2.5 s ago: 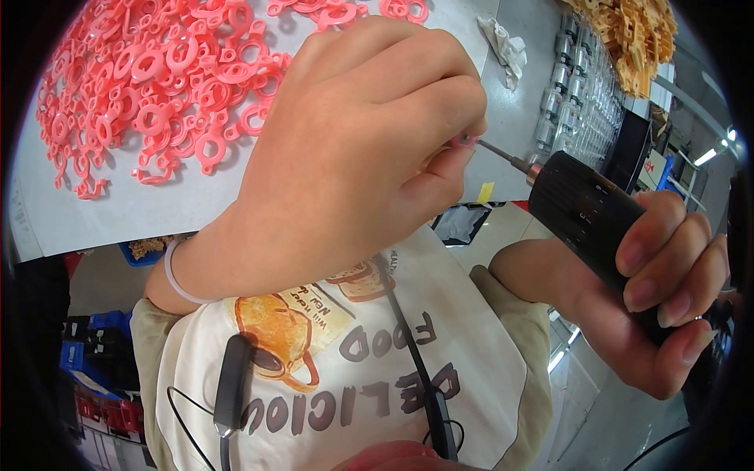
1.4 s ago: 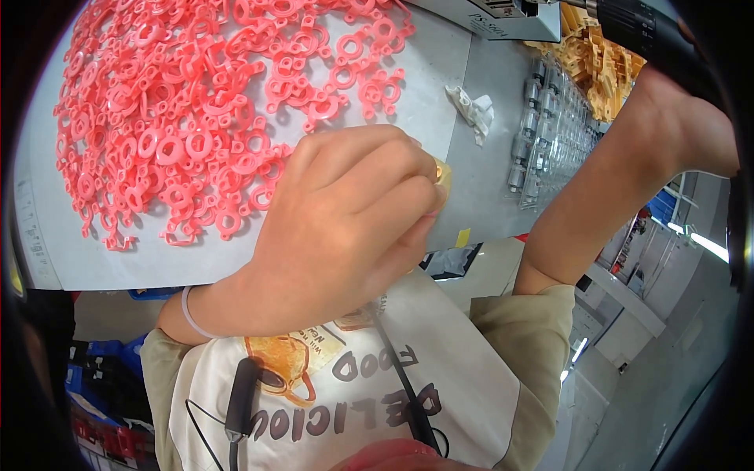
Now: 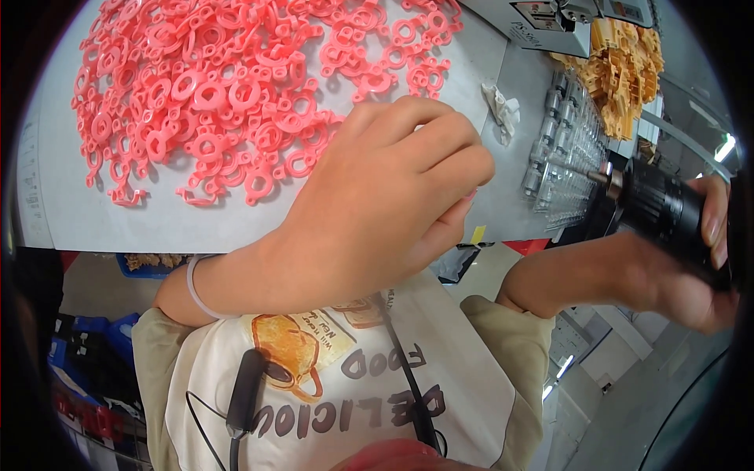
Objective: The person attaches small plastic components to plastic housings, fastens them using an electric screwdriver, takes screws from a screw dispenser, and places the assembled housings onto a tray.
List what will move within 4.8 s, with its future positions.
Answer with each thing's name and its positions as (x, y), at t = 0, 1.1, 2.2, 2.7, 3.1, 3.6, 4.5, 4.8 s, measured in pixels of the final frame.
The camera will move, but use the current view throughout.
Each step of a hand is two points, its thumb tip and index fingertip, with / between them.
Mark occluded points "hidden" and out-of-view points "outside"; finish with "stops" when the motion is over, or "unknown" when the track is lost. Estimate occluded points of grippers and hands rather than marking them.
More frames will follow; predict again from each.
black electric screwdriver: hidden (586, 249) (581, 238) (591, 271) (592, 260) (584, 270) (584, 267) (611, 272)
left hand: (448, 194)/(465, 186) (445, 191)/(468, 178) (450, 191)/(474, 165) (449, 188)/(465, 179) (449, 188)/(466, 182) (446, 190)/(465, 182) (450, 186)/(465, 178) (460, 183)/(463, 168)

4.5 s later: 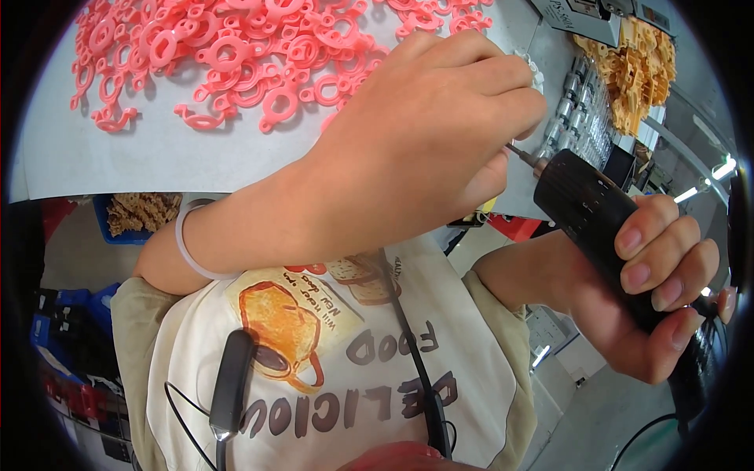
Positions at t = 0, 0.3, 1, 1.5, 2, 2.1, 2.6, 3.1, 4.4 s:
black electric screwdriver: (613, 235) (632, 246) (561, 137) (550, 120) (558, 107) (557, 109) (564, 118) stops
tan plastic housing: hidden (465, 201) (476, 179) hidden hidden hidden hidden hidden hidden
left hand: (483, 139)/(505, 130) (495, 138)/(502, 121) (457, 181)/(517, 117) unknown
right hand: (681, 344)/(681, 303) (685, 341)/(683, 294) (560, 122)/(604, 110) (536, 109)/(587, 93) (538, 103)/(585, 79) (537, 102)/(583, 77) (588, 131)/(621, 96) unknown

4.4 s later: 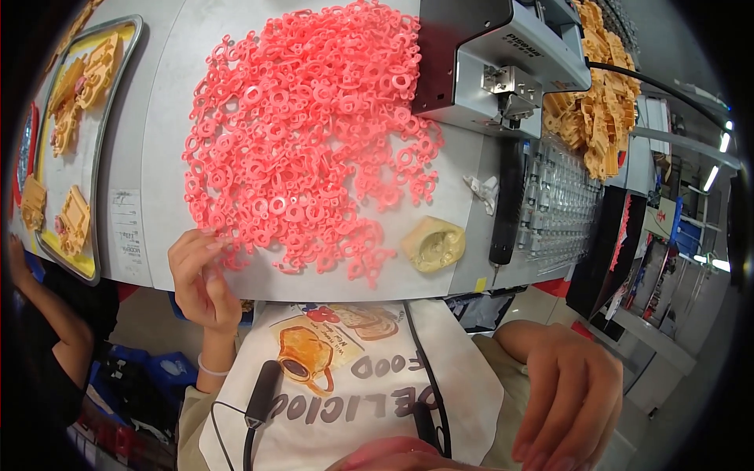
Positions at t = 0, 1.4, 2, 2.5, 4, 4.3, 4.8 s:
tan plastic housing: hidden hidden (617, 126) (559, 231) (405, 301) (421, 296) (416, 265)
left hand: (211, 268)/(212, 243) (217, 268)/(220, 243) (214, 261)/(218, 238) (207, 262)/(210, 236) (373, 326)/(421, 229) (379, 383)/(428, 335) (398, 307)/(411, 291)
right hand: (555, 468)/outside (595, 98)/(628, 90) (626, 111)/(635, 114) (584, 215)/(586, 175) (363, 328)/(445, 248) (431, 304)/(441, 232) (435, 250)/(442, 218)

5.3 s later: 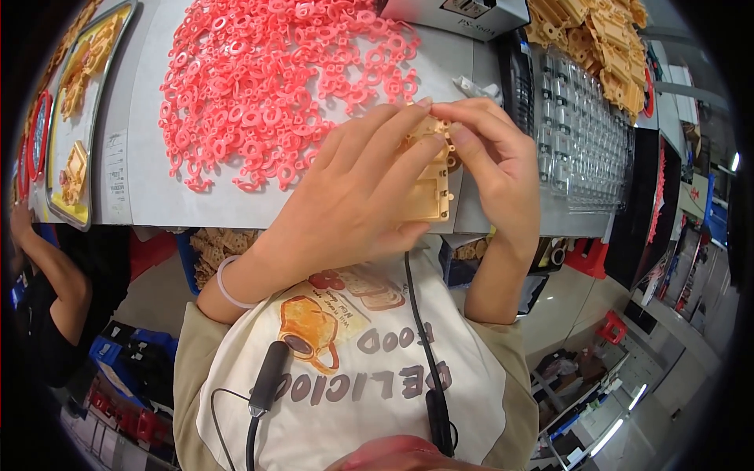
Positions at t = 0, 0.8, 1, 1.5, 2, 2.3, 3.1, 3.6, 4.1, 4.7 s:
tan plastic housing: (426, 174) (408, 186) (410, 191) (410, 188) (412, 191) (425, 190) stops
small silver motor: hidden hidden hidden hidden (618, 118) (654, 144) (435, 161) (440, 163) (445, 166) (437, 165)
pink plastic ring bracket: hidden hidden hidden hidden hidden hidden hidden hidden (365, 82) (473, 133)
left hand: (406, 215)/(443, 135) (407, 226)/(431, 139) (409, 228)/(437, 141) (410, 232)/(433, 147) (415, 235)/(442, 144) (419, 240)/(451, 148) (424, 235)/(449, 117) (423, 228)/(447, 134) (427, 232)/(450, 136) (422, 236)/(442, 130)
right hand: (455, 131)/(436, 106) (597, 146)/(598, 124) (624, 142)/(623, 129) (617, 114)/(623, 111) (615, 114)/(626, 117) (655, 145)/(660, 135) (446, 174)/(444, 160) (391, 96)/(373, 87) (380, 79)/(373, 72) (481, 120)/(476, 115)

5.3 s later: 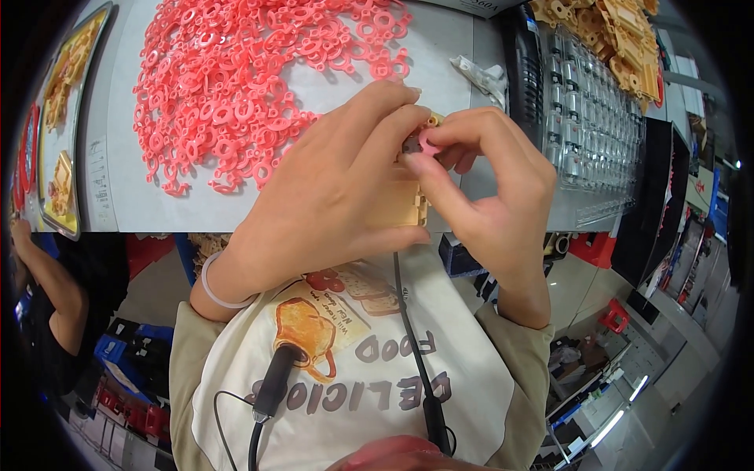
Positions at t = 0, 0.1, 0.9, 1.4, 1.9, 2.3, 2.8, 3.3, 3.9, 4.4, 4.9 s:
tan plastic housing: (403, 188) (404, 184) (419, 198) (419, 201) (419, 199) (421, 203) (418, 187) (408, 156) (410, 175) (417, 173) (436, 193)
pink plastic ring bracket: (429, 142) (438, 135) (431, 155) (432, 157) (427, 153) (433, 152) (429, 135) (411, 121) (420, 127) (420, 152) (420, 145)
left hand: (412, 225)/(426, 112) (408, 224)/(423, 109) (412, 225)/(441, 94) (411, 218)/(438, 94) (410, 215)/(439, 94) (408, 219)/(444, 97) (409, 214)/(442, 92) (427, 203)/(420, 76) (420, 217)/(436, 91) (425, 200)/(432, 103) (431, 172)/(431, 149)
right hand: (419, 159)/(438, 139) (432, 154)/(444, 130) (457, 168)/(436, 146) (429, 168)/(429, 140) (433, 162)/(429, 135) (431, 170)/(442, 146) (422, 158)/(437, 139) (423, 121)/(433, 112) (421, 147)/(436, 132) (480, 97)/(483, 55) unknown

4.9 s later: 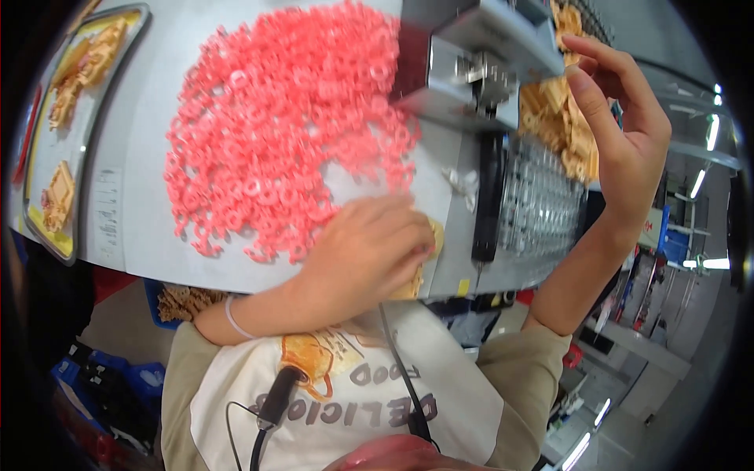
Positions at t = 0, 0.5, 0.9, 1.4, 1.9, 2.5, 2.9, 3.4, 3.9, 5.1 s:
tan plastic housing: (418, 268) (411, 242) stops
left hand: (419, 256)/(422, 242) (258, 178)/(254, 137) (229, 171)/(226, 141) (222, 183)/(221, 148) (227, 182)/(226, 151) (227, 176)/(226, 147) (223, 179)/(222, 148) (222, 180)/(222, 146) (225, 190)/(231, 155) (232, 191)/(238, 163)

